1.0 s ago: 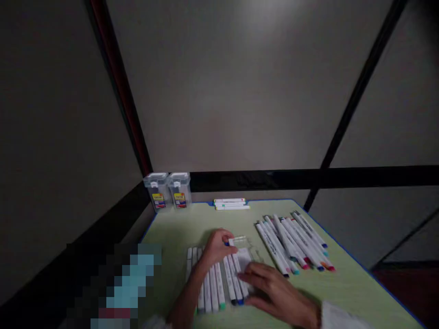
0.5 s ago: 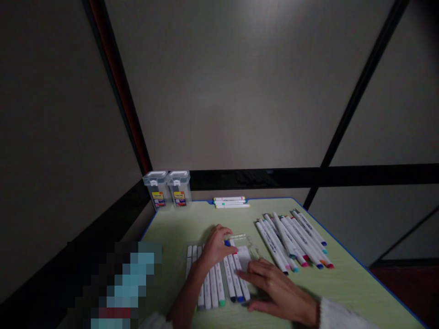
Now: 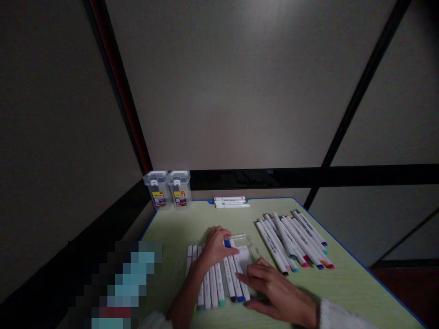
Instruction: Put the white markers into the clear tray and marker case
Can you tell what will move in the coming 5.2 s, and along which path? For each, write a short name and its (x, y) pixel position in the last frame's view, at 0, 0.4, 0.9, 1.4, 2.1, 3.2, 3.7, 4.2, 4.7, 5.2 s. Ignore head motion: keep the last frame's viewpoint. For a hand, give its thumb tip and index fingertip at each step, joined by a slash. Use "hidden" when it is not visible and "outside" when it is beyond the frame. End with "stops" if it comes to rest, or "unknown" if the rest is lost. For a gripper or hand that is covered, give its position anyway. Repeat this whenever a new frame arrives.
white marker with yellow end: (233, 207) (233, 207) (233, 207) (233, 207) (233, 207) (235, 208) (235, 209) (236, 209) (236, 209) (239, 217)
white marker with red band: (239, 269) (239, 269) (240, 270) (239, 263) (235, 247) stops
left hand: (237, 255)/(232, 239) (236, 255)/(231, 239) (236, 254)/(231, 239) (232, 245)/(233, 236) (226, 218)/(230, 221) (226, 218)/(225, 206) (227, 218)/(226, 207) (227, 218)/(226, 207) (227, 218)/(226, 207) (228, 218)/(228, 212)
right hand: (248, 312)/(236, 280) (247, 309)/(236, 282) (247, 306)/(235, 281) (246, 294)/(235, 273) (239, 281)/(232, 260) (243, 282)/(233, 261) stops

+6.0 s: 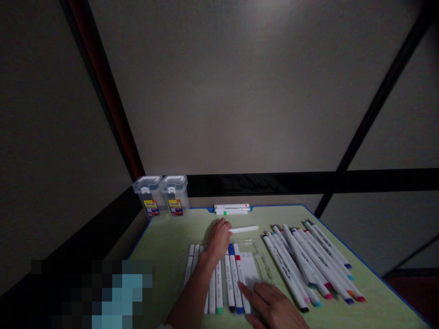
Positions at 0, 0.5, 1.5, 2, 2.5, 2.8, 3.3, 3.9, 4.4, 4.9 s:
white marker with yellow end: (242, 229) (242, 228) (252, 244) (249, 260) (247, 267) (246, 267) (246, 267) (246, 271) (246, 274) (246, 276)
left hand: (230, 233)/(232, 233) (227, 232)/(230, 232) (267, 268)/(253, 233) (251, 243)/(242, 230) (244, 239)/(237, 231) (243, 240)/(238, 232) (246, 241)/(238, 232) (241, 244)/(237, 235) (242, 248)/(238, 240) (241, 250)/(238, 241)
right hand: (253, 313)/(239, 289) (254, 315)/(239, 290) (263, 300)/(250, 277) (268, 309)/(249, 292) (264, 318)/(247, 303) (261, 316)/(246, 305) (264, 320)/(248, 307) (258, 320)/(242, 302) (256, 320)/(244, 304) (254, 323)/(244, 306)

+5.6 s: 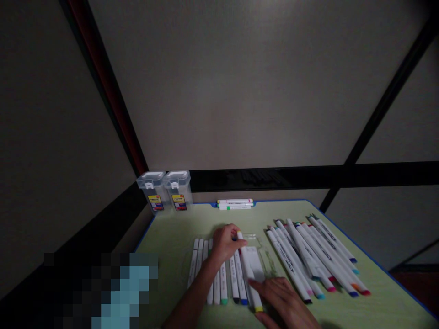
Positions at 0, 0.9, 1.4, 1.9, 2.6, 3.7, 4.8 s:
right hand: (261, 310)/(247, 287) (261, 307)/(246, 282) (260, 306)/(247, 283) (258, 308)/(249, 281) (259, 305)/(248, 281) (260, 306)/(252, 284) (256, 302)/(247, 283)

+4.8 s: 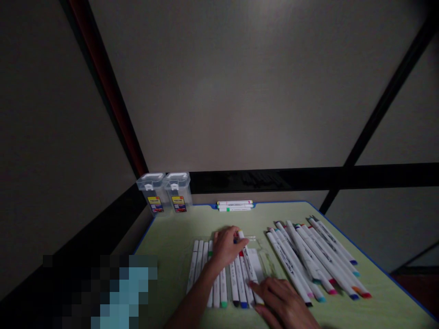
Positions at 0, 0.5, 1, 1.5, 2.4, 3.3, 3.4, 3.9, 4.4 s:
white marker with yellow end: (250, 267) (251, 267) (253, 267) (258, 266) (264, 257) (276, 254) stops
right hand: (257, 306)/(247, 286) (257, 307)/(248, 290) (265, 300)/(249, 285) (272, 289)/(260, 270) (279, 282)/(273, 274) (289, 276)/(286, 273) (289, 278)/(285, 274) (293, 281)/(279, 262) (294, 283)/(278, 263)

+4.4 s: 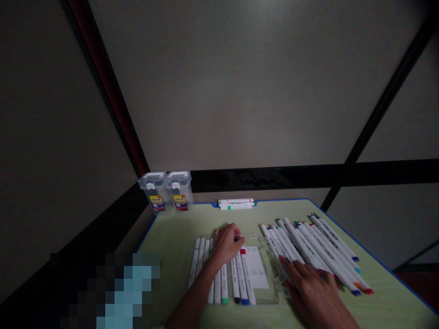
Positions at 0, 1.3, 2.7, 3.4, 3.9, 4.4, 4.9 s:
left hand: (241, 239)/(241, 236) (237, 221)/(230, 207) (237, 218)/(229, 203) (235, 218)/(228, 204) (231, 217)/(228, 208) (232, 218)/(230, 212) (231, 218)/(232, 212)

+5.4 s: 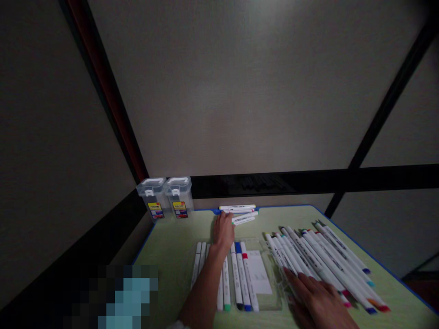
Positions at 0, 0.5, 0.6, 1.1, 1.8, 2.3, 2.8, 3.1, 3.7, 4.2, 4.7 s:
white marker with green band: (241, 221) (241, 221) (241, 221) (241, 221) (240, 221) (241, 216) (242, 218) (249, 229) (262, 250) (260, 252) (276, 260)
left hand: (232, 225)/(234, 216) (231, 224)/(236, 219) (229, 223)/(236, 219) (231, 224)/(235, 222) (231, 225)/(231, 223) (230, 220)/(232, 217) (238, 232)/(239, 229) (255, 238)/(253, 235) (278, 260)/(265, 250) (255, 235)/(246, 237) (262, 252)/(257, 253)
right hand: (301, 294)/(282, 271) (301, 294)/(284, 272) (301, 294)/(284, 272) (301, 296)/(284, 272) (300, 295)/(283, 272) (303, 294)/(284, 271) (299, 291)/(286, 269) (288, 270)/(280, 252) (280, 282)/(272, 268) (281, 284)/(272, 278) (291, 269)/(287, 263)

